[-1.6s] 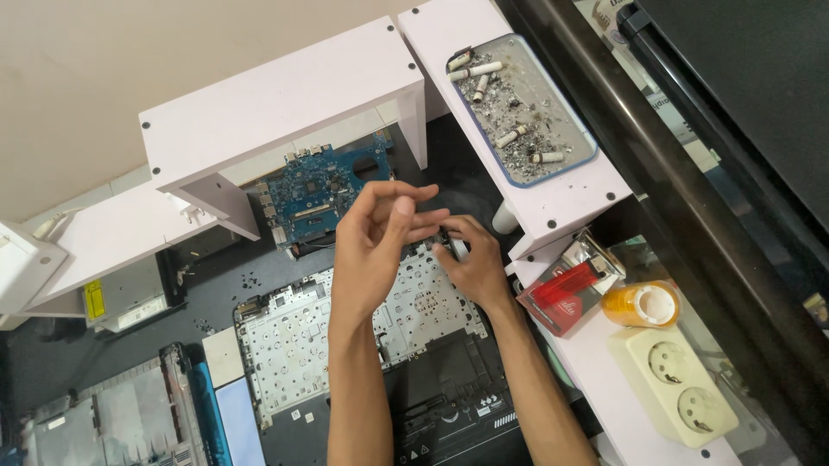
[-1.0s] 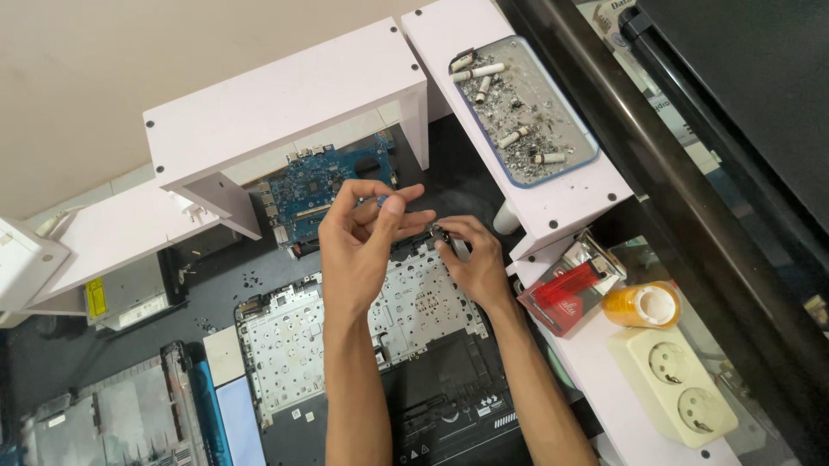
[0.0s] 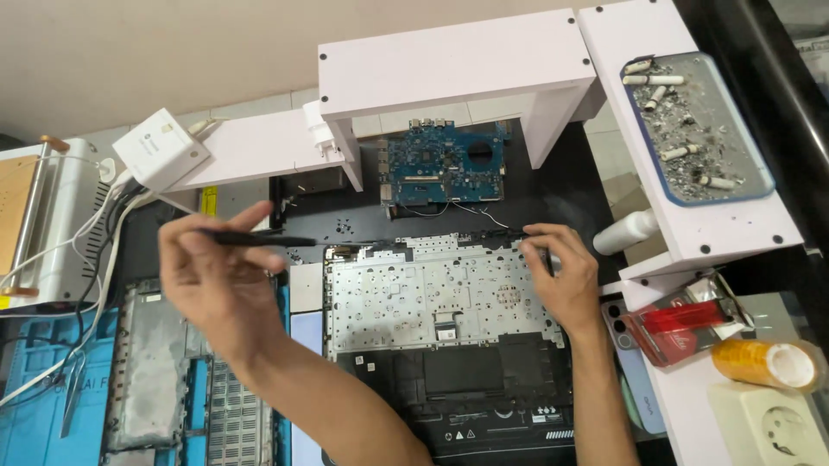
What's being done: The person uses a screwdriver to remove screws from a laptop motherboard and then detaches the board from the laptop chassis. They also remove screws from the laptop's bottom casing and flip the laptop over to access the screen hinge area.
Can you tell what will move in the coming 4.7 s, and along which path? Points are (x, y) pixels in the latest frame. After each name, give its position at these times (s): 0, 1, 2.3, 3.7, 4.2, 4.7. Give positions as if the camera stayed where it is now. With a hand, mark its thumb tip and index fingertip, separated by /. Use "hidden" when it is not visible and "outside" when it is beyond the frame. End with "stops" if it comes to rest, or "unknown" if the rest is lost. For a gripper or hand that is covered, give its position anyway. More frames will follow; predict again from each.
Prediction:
black precision screwdriver with blue cap: (269, 239) (197, 272) (281, 300) (265, 224) (279, 224) (293, 226)
left hand: (198, 231)/(226, 227) (87, 292)/(130, 281) (270, 335)/(283, 320) (245, 202)/(260, 206) (262, 197)/(273, 204) (281, 198)/(292, 198)
right hand: (527, 248)/(528, 246) (365, 236)/(353, 227) (534, 248)/(539, 227) (347, 276)/(344, 245) (346, 278)/(344, 250) (348, 279)/(344, 258)

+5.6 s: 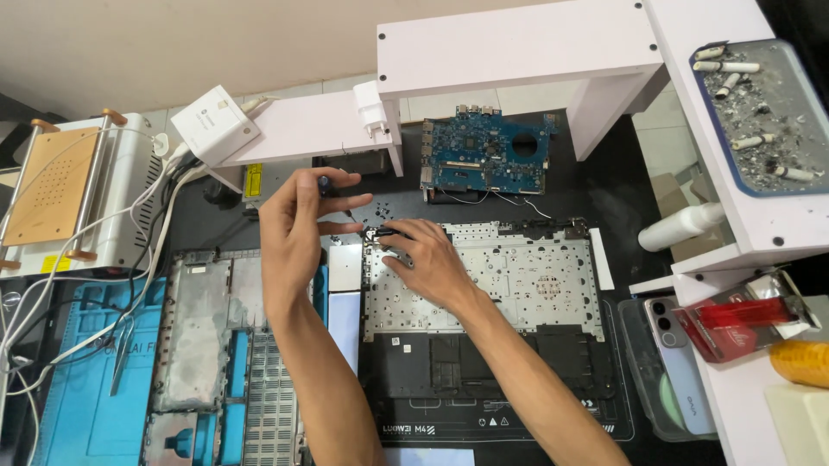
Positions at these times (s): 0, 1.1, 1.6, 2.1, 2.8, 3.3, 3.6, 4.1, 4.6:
black precision screwdriver with blue cap: (337, 201) (334, 202) (334, 201) (324, 201) (330, 203) (334, 205) (337, 206) (308, 204) (300, 204)
left hand: (316, 172)/(342, 176) (316, 179)/(332, 180) (315, 181)/(338, 181) (308, 178)/(301, 181) (320, 180)/(313, 181) (318, 181)/(314, 182) (320, 184)/(318, 182) (284, 180)/(285, 184) (278, 182)/(278, 185)
right hand: (385, 263)/(383, 243) (385, 264)/(378, 240) (386, 263)/(381, 243) (385, 263)/(383, 238) (387, 262)/(375, 244) (384, 258)/(386, 237) (387, 251)/(389, 241) (395, 228)/(395, 225) (394, 213)/(385, 203)

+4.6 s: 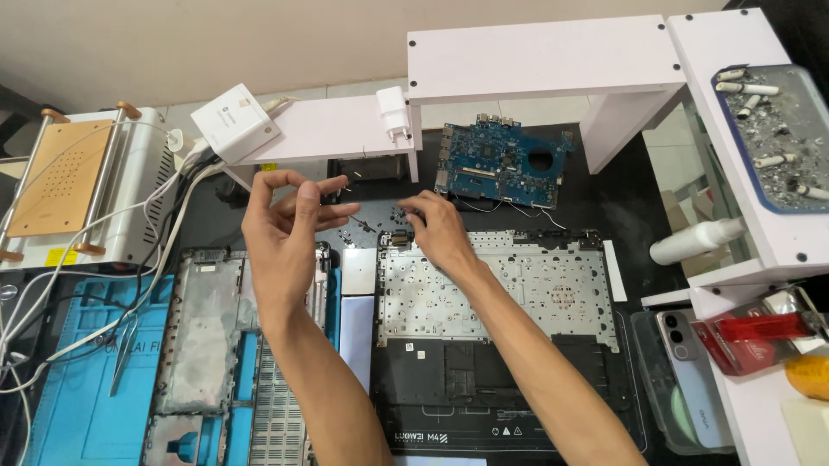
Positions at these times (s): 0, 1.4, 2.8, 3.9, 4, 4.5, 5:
black precision screwdriver with blue cap: (329, 205) (363, 206) (359, 206) (357, 209) stops
left hand: (310, 181)/(308, 184) (352, 184)/(367, 184) (347, 189)/(357, 190) (341, 192)/(359, 191) (347, 195)/(357, 195) (350, 196)/(348, 194) (343, 199)/(355, 197)
right hand: (409, 218)/(400, 207) (400, 252)/(397, 244) stops

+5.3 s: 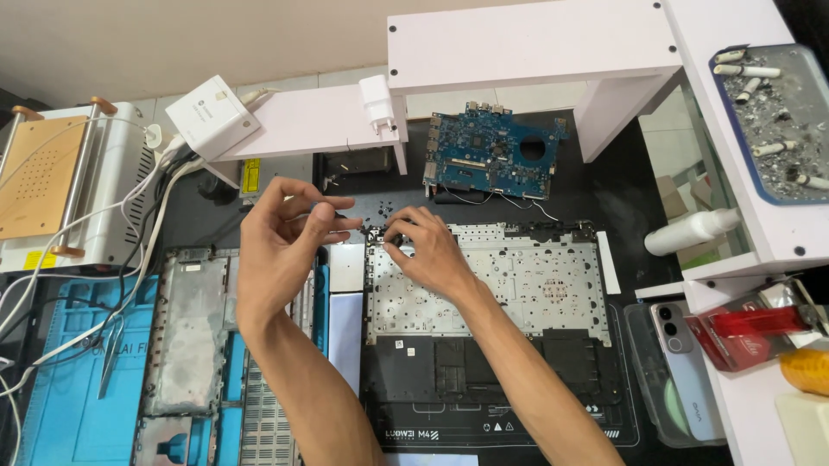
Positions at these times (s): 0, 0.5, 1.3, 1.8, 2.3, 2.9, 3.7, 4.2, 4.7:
black precision screwdriver with blue cap: (338, 216) (321, 207) (299, 207) (273, 216) (281, 234) (333, 331) (353, 383) (354, 367) (359, 399)
left hand: (325, 200)/(329, 196) (288, 187)/(310, 190) (274, 190)/(297, 190) (249, 198)/(276, 196) (251, 200)/(279, 203) (332, 297)/(345, 299) (338, 381)/(344, 354) (343, 397)/(351, 352) (348, 400)/(336, 372)
right hand: (388, 248)/(391, 243) (384, 248)/(389, 233) (397, 228)/(394, 221) (388, 219)/(372, 215) (413, 257)/(407, 231) (485, 347)/(490, 309) (577, 310)/(604, 282) (586, 325)/(615, 298) (592, 326)/(616, 299)

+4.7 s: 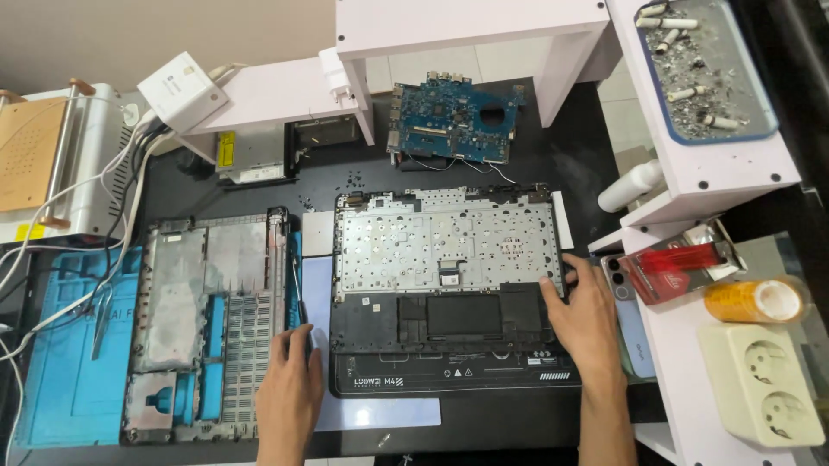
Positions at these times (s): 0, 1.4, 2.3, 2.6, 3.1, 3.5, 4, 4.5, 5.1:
black precision screwdriver with blue cap: (307, 330) (335, 298) stops
laptop palmrest chassis with silver keyboard plate: (448, 269) (446, 269) (449, 273) (446, 271) (451, 275) (451, 271) (449, 264) (447, 253) (446, 232)
left hand: (316, 352)/(306, 328) (316, 346)/(298, 329) (445, 356)/(436, 330) (446, 355)/(433, 329) (453, 359)/(439, 332) (452, 358)/(439, 329) (449, 350)/(437, 315) (446, 331)/(433, 296) (439, 287)/(426, 257)
right hand: (544, 280)/(566, 254) (549, 295)/(565, 258) (621, 298)/(575, 269) (568, 313)/(552, 300) (469, 322)/(476, 303) (468, 328)/(470, 305) (467, 328)/(460, 311) (464, 327)/(469, 283) (462, 312)/(470, 271)

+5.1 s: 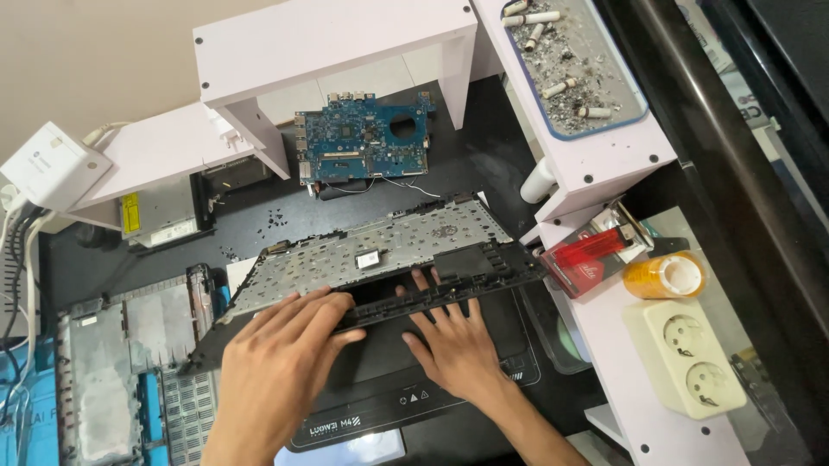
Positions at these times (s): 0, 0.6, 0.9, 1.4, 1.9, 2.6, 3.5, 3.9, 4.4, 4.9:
laptop palmrest chassis with silver keyboard plate: (368, 261) (370, 225) (361, 205) (358, 187) (358, 175) (358, 172) (394, 300) (395, 306) (412, 316) (410, 337)
left hand: (358, 330)/(341, 299) (332, 253)/(319, 233) (322, 215)/(307, 201) (312, 159)/(297, 156) (305, 119)/(287, 126) (305, 117)/(281, 126) (405, 397)/(389, 372) (403, 404)/(392, 381) (432, 425)/(414, 394) (424, 446)/(405, 420)
right hand: (407, 335)/(407, 292) (407, 334)/(404, 285) (407, 334)/(404, 284) (407, 334)/(404, 284) (406, 333)/(403, 284) (407, 333)/(404, 284) (420, 347)/(416, 327) (431, 361)/(435, 327) (460, 379)/(453, 338) (465, 382)/(472, 357)

